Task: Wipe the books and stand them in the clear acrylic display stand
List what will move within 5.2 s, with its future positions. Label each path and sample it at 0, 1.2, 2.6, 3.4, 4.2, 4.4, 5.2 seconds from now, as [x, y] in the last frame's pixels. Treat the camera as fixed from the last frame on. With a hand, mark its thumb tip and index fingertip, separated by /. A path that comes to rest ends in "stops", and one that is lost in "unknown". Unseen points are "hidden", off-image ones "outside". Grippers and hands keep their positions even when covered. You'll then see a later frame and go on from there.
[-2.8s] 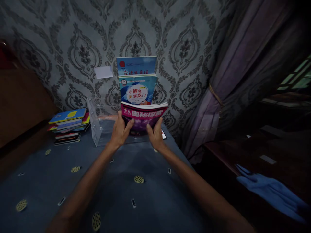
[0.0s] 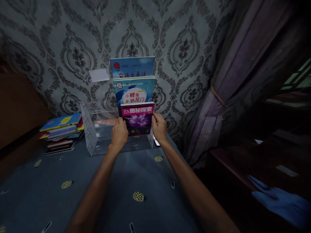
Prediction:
blue book with yellow heart: [61, 122] [61, 122] [59, 123] [57, 132] [61, 169] [64, 175] [108, 193]
left hand: [123, 121]/[125, 121] [124, 122]/[125, 121] [76, 123]/[71, 124] [64, 143]/[68, 131] [46, 194]/[68, 169] [50, 202]/[71, 173] [92, 224]/[114, 199]
right hand: [152, 115]/[147, 112] [153, 117]/[149, 114] [145, 168]/[139, 168] [145, 169]/[139, 169] [145, 171]/[139, 171] stops

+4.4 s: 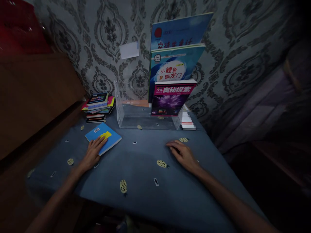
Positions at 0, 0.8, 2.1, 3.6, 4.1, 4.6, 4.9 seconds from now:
blue book with yellow heart: [104, 138] [140, 155] [159, 154] [159, 155] [153, 159] [152, 158] [149, 157]
left hand: [95, 153]/[107, 138] [126, 172]/[144, 160] [151, 144]/[150, 136] [157, 142]/[166, 136] [158, 144]/[165, 143] [171, 157]/[166, 147] [167, 156]/[164, 150]
right hand: [170, 147]/[164, 147] [170, 148]/[163, 146] [161, 143]/[157, 137] [167, 140]/[162, 130] [171, 135]/[167, 133] [172, 135]/[168, 136] [171, 137]/[168, 142]

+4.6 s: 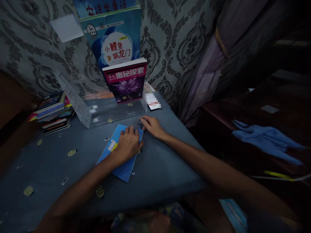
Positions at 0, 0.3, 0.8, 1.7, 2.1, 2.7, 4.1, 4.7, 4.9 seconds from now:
blue book with yellow heart: [121, 151] [117, 151] [117, 151] [117, 152] [118, 151] [117, 145] [118, 142] stops
left hand: [143, 141]/[137, 133] [139, 141]/[136, 136] [138, 138]/[136, 138] [140, 141]/[136, 137] [125, 131]/[121, 130] [121, 126]/[116, 127] [133, 160]/[134, 148] [133, 158]/[131, 151] [133, 157]/[131, 152]
right hand: [140, 120]/[137, 121] [139, 122]/[138, 127] [139, 121]/[137, 126] [136, 129]/[139, 135] [136, 129]/[135, 132] [127, 133]/[124, 127] [132, 142]/[126, 143] [131, 147]/[124, 140] [131, 150]/[124, 139]

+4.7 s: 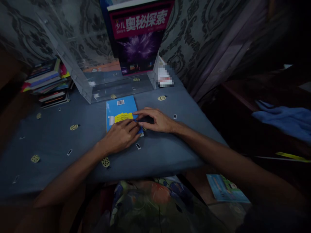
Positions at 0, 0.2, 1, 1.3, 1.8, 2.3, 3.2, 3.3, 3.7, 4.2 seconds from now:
blue book with yellow heart: [123, 118] [124, 118] [123, 118] [123, 118] [123, 119] [124, 119] [133, 118] [137, 117] stops
left hand: [140, 134]/[138, 128] [140, 133]/[138, 129] [137, 138]/[139, 127] [127, 141]/[132, 127] [123, 137]/[126, 119] [119, 110]/[115, 100] [127, 108]/[124, 102] [131, 107]/[128, 100] [135, 107]/[132, 99] [133, 107]/[133, 100]
right hand: [139, 123]/[131, 115] [139, 126]/[131, 115] [139, 138]/[128, 116] [140, 138]/[129, 118] [135, 132]/[128, 118] [125, 112]/[123, 99] [137, 124]/[132, 111] [138, 119]/[134, 107] [137, 106]/[136, 97] [136, 106]/[136, 98]

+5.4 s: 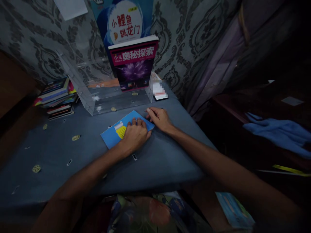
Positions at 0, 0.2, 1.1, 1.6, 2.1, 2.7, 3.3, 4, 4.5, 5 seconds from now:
blue book with yellow heart: [127, 132] [128, 132] [127, 135] [130, 127] stops
left hand: [150, 131]/[143, 123] [150, 129]/[143, 123] [142, 131]/[142, 122] [129, 117]/[127, 111] [139, 130]/[140, 123] [144, 141]/[144, 130] [144, 143]/[144, 131] [124, 116]/[122, 110] [138, 113]/[142, 107] [141, 116]/[143, 110]
right hand: [146, 109]/[145, 117] [145, 109]/[144, 117] [141, 123]/[151, 129] [140, 115]/[136, 108] [140, 116]/[135, 111] [143, 125]/[136, 123] [143, 140]/[137, 123] [140, 135]/[136, 119] [137, 129]/[134, 113] [139, 131]/[134, 117]

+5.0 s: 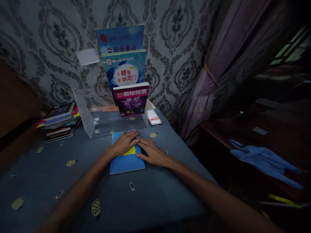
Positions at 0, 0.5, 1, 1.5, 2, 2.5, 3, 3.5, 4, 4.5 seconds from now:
blue book with yellow heart: [126, 151] [126, 151] [126, 151] [126, 151] [125, 151] [127, 151] [129, 177] [130, 211] [127, 144] [130, 152]
left hand: [138, 140]/[140, 134] [139, 145]/[140, 137] [140, 151]/[143, 142] [140, 159]/[144, 149] [140, 176]/[145, 158] [136, 175]/[135, 150] [142, 232]/[140, 179] outside/[145, 223] [114, 129]/[110, 121] [116, 138]/[115, 135]
right hand: [135, 156]/[131, 141] [137, 160]/[133, 145] [141, 164]/[136, 150] [144, 167]/[137, 159] [147, 175]/[137, 167] [139, 177]/[135, 156] outside/[142, 190] outside [140, 137]/[140, 140] [140, 139]/[138, 136]

